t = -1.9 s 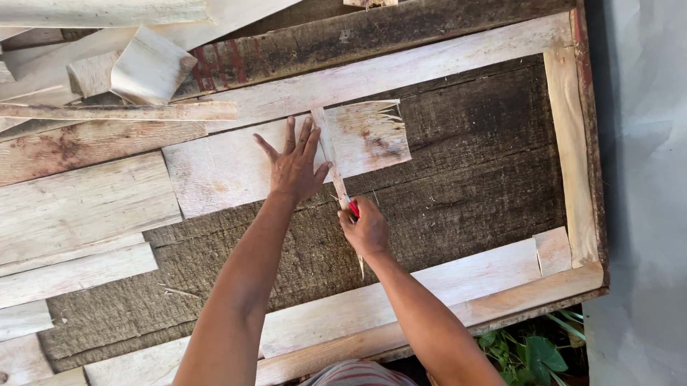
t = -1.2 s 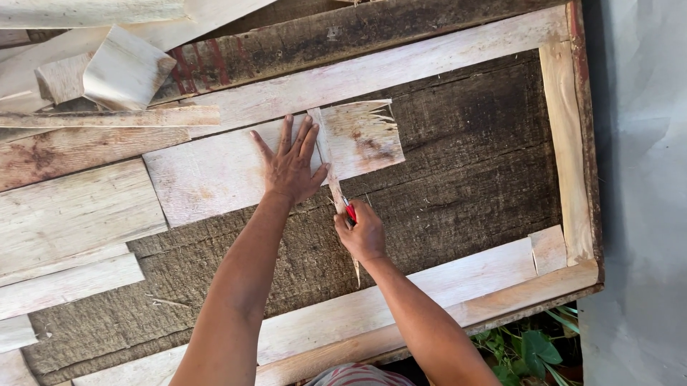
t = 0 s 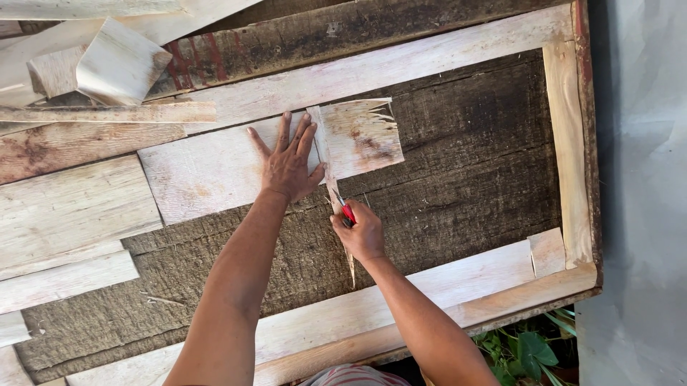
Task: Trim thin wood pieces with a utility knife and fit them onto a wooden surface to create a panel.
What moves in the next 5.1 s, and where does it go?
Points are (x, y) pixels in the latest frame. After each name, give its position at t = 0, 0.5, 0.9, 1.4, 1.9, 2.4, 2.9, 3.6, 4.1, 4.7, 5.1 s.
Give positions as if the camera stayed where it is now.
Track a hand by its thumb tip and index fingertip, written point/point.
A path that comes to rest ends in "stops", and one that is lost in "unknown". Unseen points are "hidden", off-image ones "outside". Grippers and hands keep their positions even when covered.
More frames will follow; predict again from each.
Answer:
red utility knife: (348, 213) (348, 213) (348, 212) (349, 211) (344, 159) (329, 133) (329, 131) (332, 154) (341, 189) (351, 187) (333, 135)
right hand: (336, 218)/(341, 210) (335, 218)/(340, 210) (335, 219)/(341, 212) (337, 219)/(342, 213) (329, 165)/(340, 169) (321, 146)/(333, 146) (320, 147)/(333, 146) (323, 176)/(332, 177) (333, 207)/(344, 206) (347, 203)/(354, 201) (325, 145)/(336, 149)

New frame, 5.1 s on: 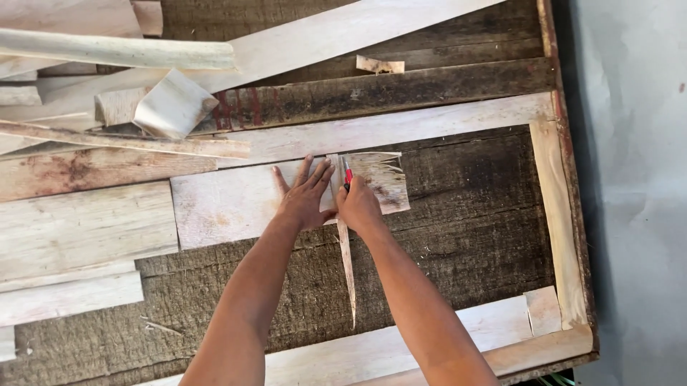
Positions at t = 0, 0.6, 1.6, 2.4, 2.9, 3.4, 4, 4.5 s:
red utility knife: (349, 179) (346, 177) (349, 212) (353, 236) (354, 244) (355, 215) (352, 229) (356, 250)
right hand: (341, 187)/(350, 192) (336, 189)/(346, 190) (344, 229)/(352, 227) (344, 251)/(356, 250) (344, 263)/(354, 263) (347, 230)/(358, 226) (345, 243)/(355, 239) (348, 267)/(359, 268)

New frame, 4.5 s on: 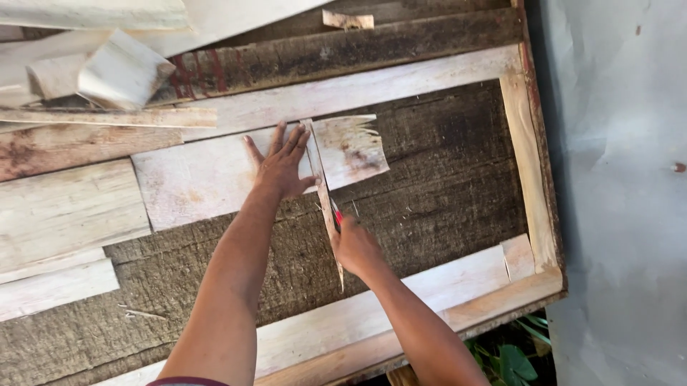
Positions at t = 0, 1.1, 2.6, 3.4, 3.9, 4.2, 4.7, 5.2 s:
red utility knife: (338, 218) (364, 130) (371, 190) (337, 178) stops
stained veneer offcut with jagged edge: (350, 151) (330, 94) (301, 33) stops
narrow tapered wood strip: (326, 205) (326, 205) (363, 191) (369, 190) stops
left hand: (320, 178)/(309, 132) (316, 180)/(305, 133) (287, 206)/(262, 148) (253, 206)/(223, 169) (253, 206)/(223, 168) (253, 208)/(223, 168) (169, 224)/(136, 195) (173, 224)/(144, 194)
right hand: (332, 235)/(342, 235) (345, 125)/(358, 127) (362, 201)/(372, 201) (323, 187)/(331, 180) stops

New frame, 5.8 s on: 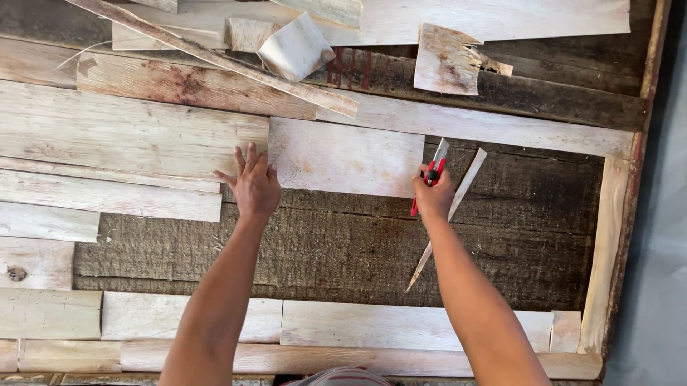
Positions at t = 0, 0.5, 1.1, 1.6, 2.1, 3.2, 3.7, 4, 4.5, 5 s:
red utility knife: (432, 175) (450, 182) (460, 186) (447, 189) (436, 192) (434, 188) stops
wide pale rectangular veneer sheet: (346, 158) (355, 162) (357, 167) (349, 172) (348, 172) (345, 162) stops
left hand: (273, 166)/(266, 153) (269, 156)/(270, 155) (265, 156)/(265, 156) (256, 164)/(255, 151) (283, 199)/(271, 167) (282, 198)/(275, 152) (276, 194)/(271, 153) (280, 196)/(272, 153) (308, 167)/(289, 130) (309, 166)/(289, 130)
right hand: (412, 176)/(422, 171) (436, 174)/(442, 179) (448, 174)/(458, 180) (429, 187)/(438, 186) (419, 194)/(428, 195) (420, 188)/(428, 189) stops

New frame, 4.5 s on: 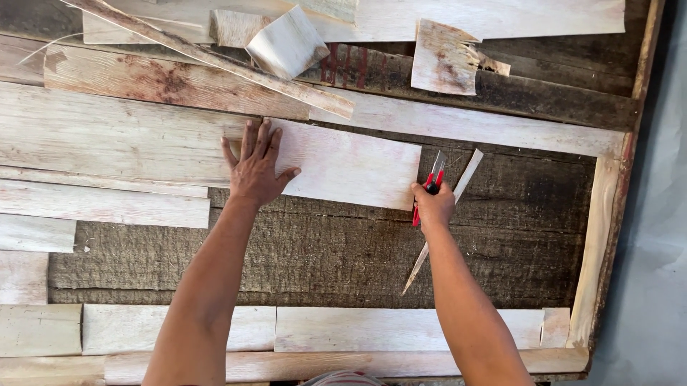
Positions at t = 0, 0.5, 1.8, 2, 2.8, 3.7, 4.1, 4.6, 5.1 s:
red utility knife: (430, 187) (432, 184) (433, 183) (433, 181) (434, 181) (433, 180) (431, 182) (442, 189) (448, 191)
wide pale rectangular veneer sheet: (339, 164) (342, 163) (341, 162) (340, 159) (339, 160) (337, 162) (340, 162) (345, 167) (356, 169)
left hand: (300, 168)/(279, 130) (300, 167)/(279, 129) (271, 169)/(276, 133) (272, 168)/(276, 133) (242, 147)/(271, 127) (266, 149)/(277, 127) (280, 150)/(286, 128) (268, 142)/(262, 125) (238, 122)/(260, 123)
right hand: (415, 186)/(424, 188) (416, 183)/(425, 186) (413, 178)/(424, 183) (413, 178)/(424, 183) (415, 178)/(425, 182) (416, 176)/(423, 173) (413, 180)/(420, 177) (424, 181)/(432, 179) (441, 175)/(446, 176)

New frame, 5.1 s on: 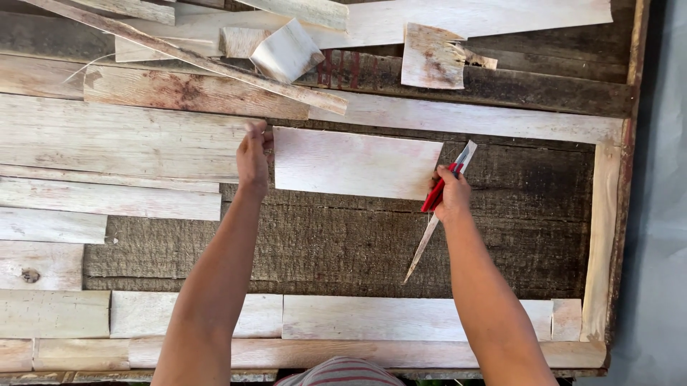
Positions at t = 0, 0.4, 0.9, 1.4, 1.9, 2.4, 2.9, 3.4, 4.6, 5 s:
red utility knife: (444, 182) (452, 201) (387, 242) (406, 209) (436, 173) (426, 187) (428, 175) (427, 173) (423, 173) (428, 178)
wide pale rectangular veneer sheet: (354, 164) (353, 203) (301, 183) (323, 195) (345, 176) (344, 168) (343, 157) stops
left hand: (245, 123)/(266, 125) (270, 166)/(272, 171) (349, 235)/(367, 235) (292, 211)/(319, 208) (303, 199)/(309, 203) (306, 195)/(315, 203) (310, 185)/(318, 193) stops
right hand: (437, 168)/(442, 169) (443, 187)/(438, 179) (364, 237)/(363, 222) (386, 225)/(389, 210) (424, 175)/(432, 171) (411, 186)/(421, 184) (411, 174)/(422, 168) (411, 172)/(422, 165) (407, 173)/(418, 169) (413, 176)/(423, 173)

